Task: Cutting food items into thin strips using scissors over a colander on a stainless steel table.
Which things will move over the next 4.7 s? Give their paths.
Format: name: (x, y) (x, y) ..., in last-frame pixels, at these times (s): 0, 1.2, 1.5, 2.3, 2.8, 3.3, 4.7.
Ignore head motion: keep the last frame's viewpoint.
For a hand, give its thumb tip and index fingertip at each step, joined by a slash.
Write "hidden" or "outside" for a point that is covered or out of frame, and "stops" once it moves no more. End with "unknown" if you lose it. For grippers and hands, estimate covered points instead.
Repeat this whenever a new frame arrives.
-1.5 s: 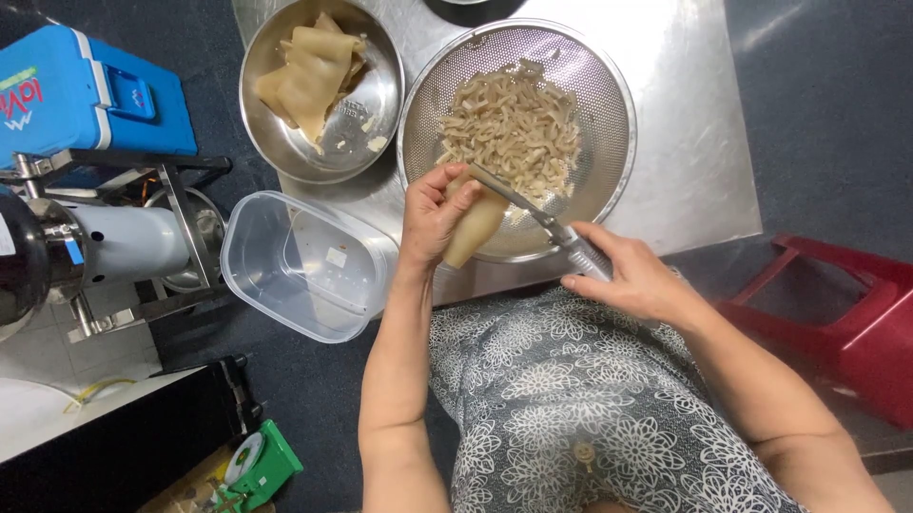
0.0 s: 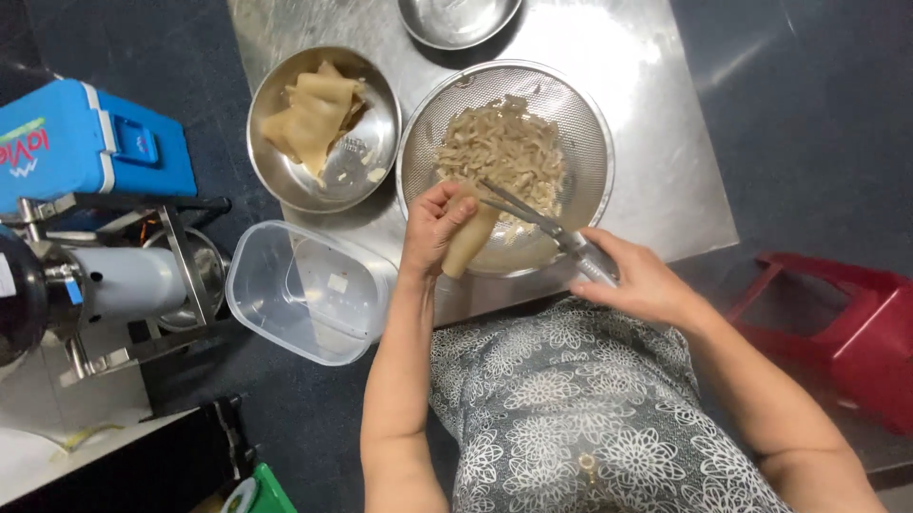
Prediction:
metal kitchen scissors: (562, 235) (549, 223) (563, 183) (531, 208) (531, 208) (531, 208) (551, 201)
piece of beige pork skin: (469, 237) (471, 226) (458, 230) (485, 238) (489, 230) (486, 257) (444, 220)
left hand: (479, 195)/(475, 189) (476, 193)/(472, 185) (464, 199)/(459, 191) (502, 254)/(494, 249) (517, 244)/(519, 246) (463, 229)/(482, 229) (447, 208)/(432, 195)
right hand: (569, 293)/(572, 236) (550, 270)/(562, 225) (583, 222)/(574, 158) outside outside outside (591, 239)/(536, 167)

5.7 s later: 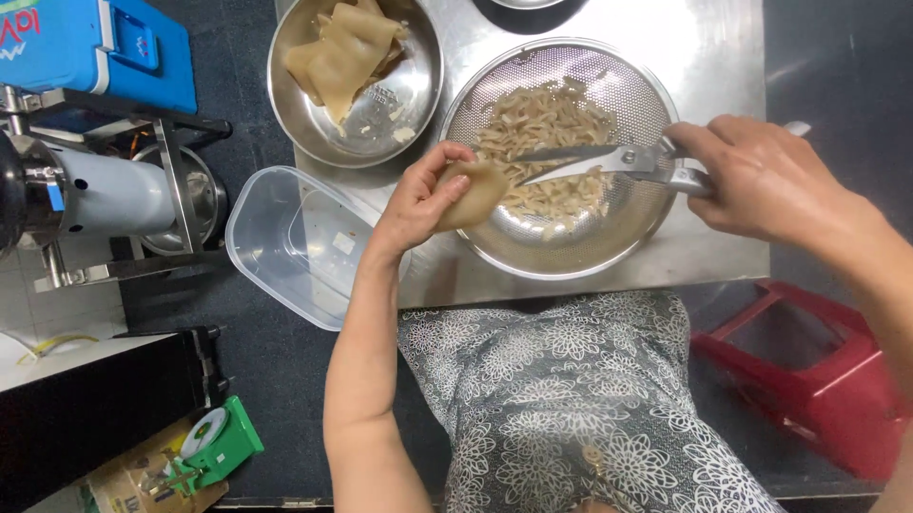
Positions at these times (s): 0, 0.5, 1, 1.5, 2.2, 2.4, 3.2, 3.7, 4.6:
metal kitchen scissors: (631, 161) (625, 187) (634, 180) (592, 234) (585, 234) (582, 235) (574, 238) (581, 235) (586, 233)
piece of beige pork skin: (474, 195) (483, 209) (481, 196) (494, 217) (496, 218) (494, 219) (489, 222) (493, 218) (504, 198)
left hand: (464, 176)/(474, 164) (483, 194)/(503, 182) (483, 181)/(496, 155) (484, 195)/(482, 180) (543, 216)/(532, 201) (518, 220)/(510, 200) (514, 223)/(513, 202) (516, 216)/(515, 196) (539, 207)/(538, 185)
right hand: (697, 187)/(669, 141) (700, 201)/(664, 173) (695, 197)/(677, 171) (604, 292)/(598, 229) (601, 284)/(605, 221) (597, 292)/(599, 223) (592, 290)/(590, 229) (593, 286)/(597, 228) (590, 283)/(601, 221)

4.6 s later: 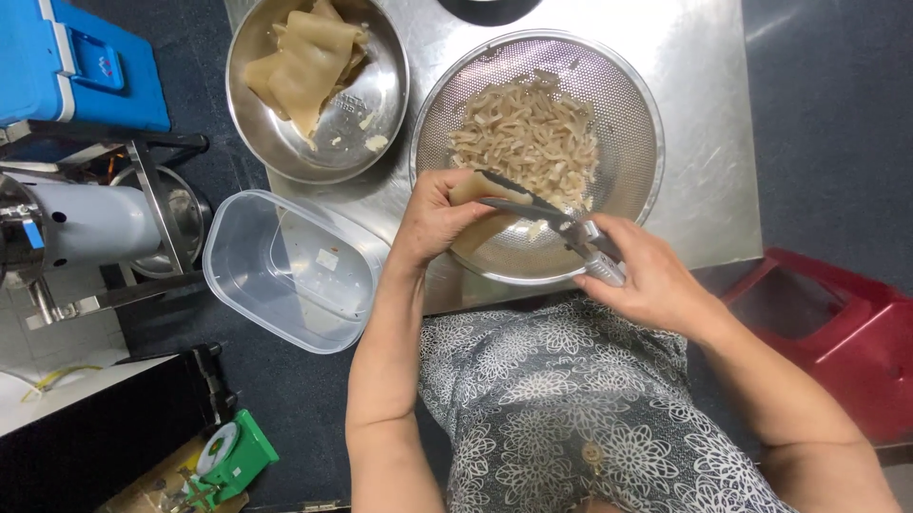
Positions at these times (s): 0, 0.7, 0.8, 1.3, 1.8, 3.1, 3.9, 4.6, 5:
metal kitchen scissors: (571, 228) (570, 224) (570, 224) (593, 229) (576, 232) (594, 229) (572, 226) (572, 237) (570, 234)
piece of beige pork skin: (482, 204) (503, 229) (503, 230) (493, 210) (495, 217) (488, 211) (491, 217) (480, 208) (480, 206)
left hand: (518, 210)/(515, 187) (533, 222)/(536, 188) (535, 222)/(538, 192) (522, 203)/(514, 182) (516, 213)/(505, 190) (512, 206)/(503, 182) (513, 224)/(504, 186) (513, 227)/(488, 169) (518, 219)/(486, 165)

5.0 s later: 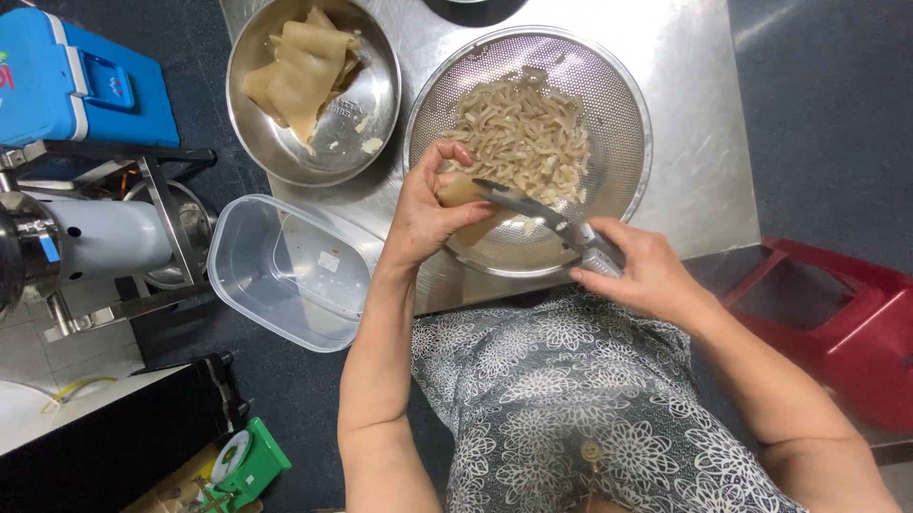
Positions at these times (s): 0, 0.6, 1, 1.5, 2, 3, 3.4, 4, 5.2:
metal kitchen scissors: (565, 229) (569, 225) (560, 222) (584, 221) (566, 233) (569, 224) (570, 232) (573, 228) (570, 222)
piece of beige pork skin: (471, 204) (486, 228) (491, 235) (487, 217) (478, 219) (486, 207) (481, 213) (491, 212) (492, 222)
left hand: (509, 215)/(475, 163) (511, 220)/(500, 194) (526, 224)/(517, 197) (508, 206)/(497, 186) (493, 205)/(462, 181) (490, 205)/(480, 174) (487, 196)/(484, 175) (495, 177)/(496, 162) (508, 195)/(509, 181)

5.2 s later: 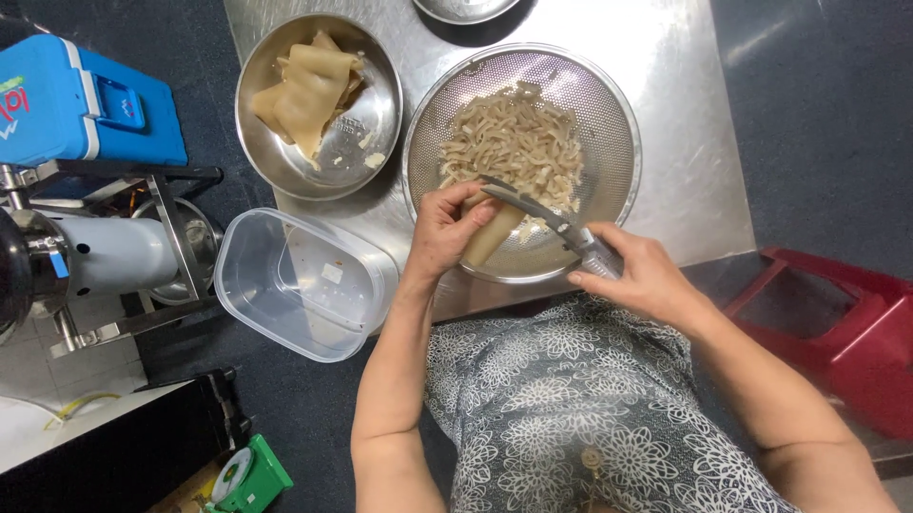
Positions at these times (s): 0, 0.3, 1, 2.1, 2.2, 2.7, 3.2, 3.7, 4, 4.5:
metal kitchen scissors: (566, 231) (563, 228) (575, 233) (565, 243) (572, 240) (594, 222) (603, 225) (595, 222) (584, 225) (568, 221)
piece of beige pork skin: (491, 231) (490, 231) (461, 217) (463, 186) (473, 180) (484, 191) (499, 188) (465, 157) (464, 162) (459, 194)
left hand: (506, 205)/(506, 191) (508, 209)/(510, 193) (440, 176)/(455, 173) (436, 159)/(436, 150) (458, 160)/(451, 149) (484, 200)/(469, 183) (493, 211)/(478, 197) (471, 181)/(461, 142) (484, 183)/(470, 146) (472, 198)/(461, 174)
right hand: (571, 278)/(576, 234) (566, 277)/(573, 234) (580, 292)/(581, 231) (568, 297)/(565, 247) (570, 294)/(568, 245) (588, 274)/(588, 225) (593, 273)/(592, 225) (581, 273)/(585, 224) stops

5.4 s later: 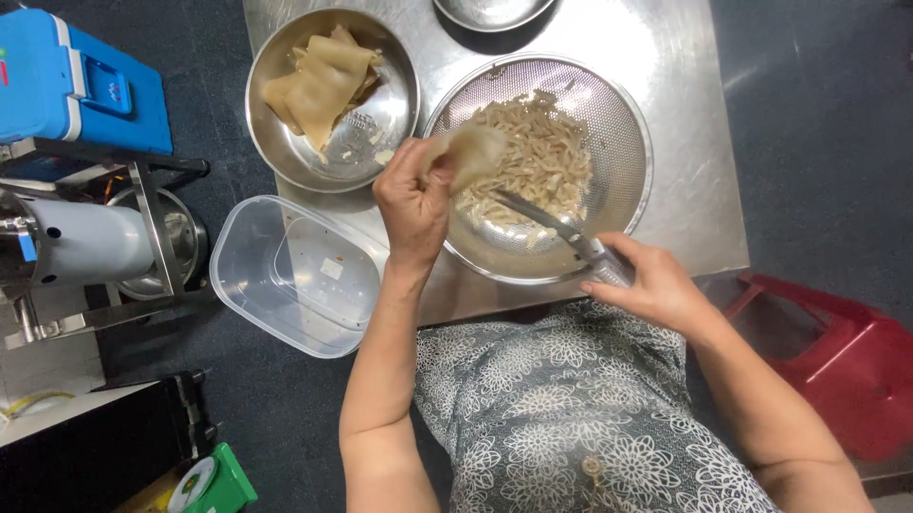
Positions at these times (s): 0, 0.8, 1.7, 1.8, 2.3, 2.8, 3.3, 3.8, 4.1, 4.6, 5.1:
metal kitchen scissors: (578, 241) (559, 227) stops
piece of beige pork skin: (468, 155) (466, 187) (478, 200) (477, 200) (476, 198) (476, 193) (497, 207) (486, 203) (492, 204) (498, 213) (486, 199)
left hand: (451, 151)/(462, 144) (491, 182)/(466, 152) (519, 214)/(488, 180) (520, 214)/(488, 180) (516, 212)/(478, 179) (515, 204)/(477, 180) (534, 217)/(508, 189) (505, 193)/(498, 181) (514, 199)/(507, 186) (522, 204)/(519, 194) (504, 191)/(499, 177)
right hand: (583, 292)/(588, 243) (546, 275)/(577, 225) (560, 285)/(577, 233) (561, 287)/(578, 234) (558, 284)/(571, 236) (559, 287)/(575, 241) (559, 278)/(573, 240) (561, 286)/(575, 245) (557, 285)/(570, 244) (554, 284)/(566, 248) (556, 286)/(575, 244)

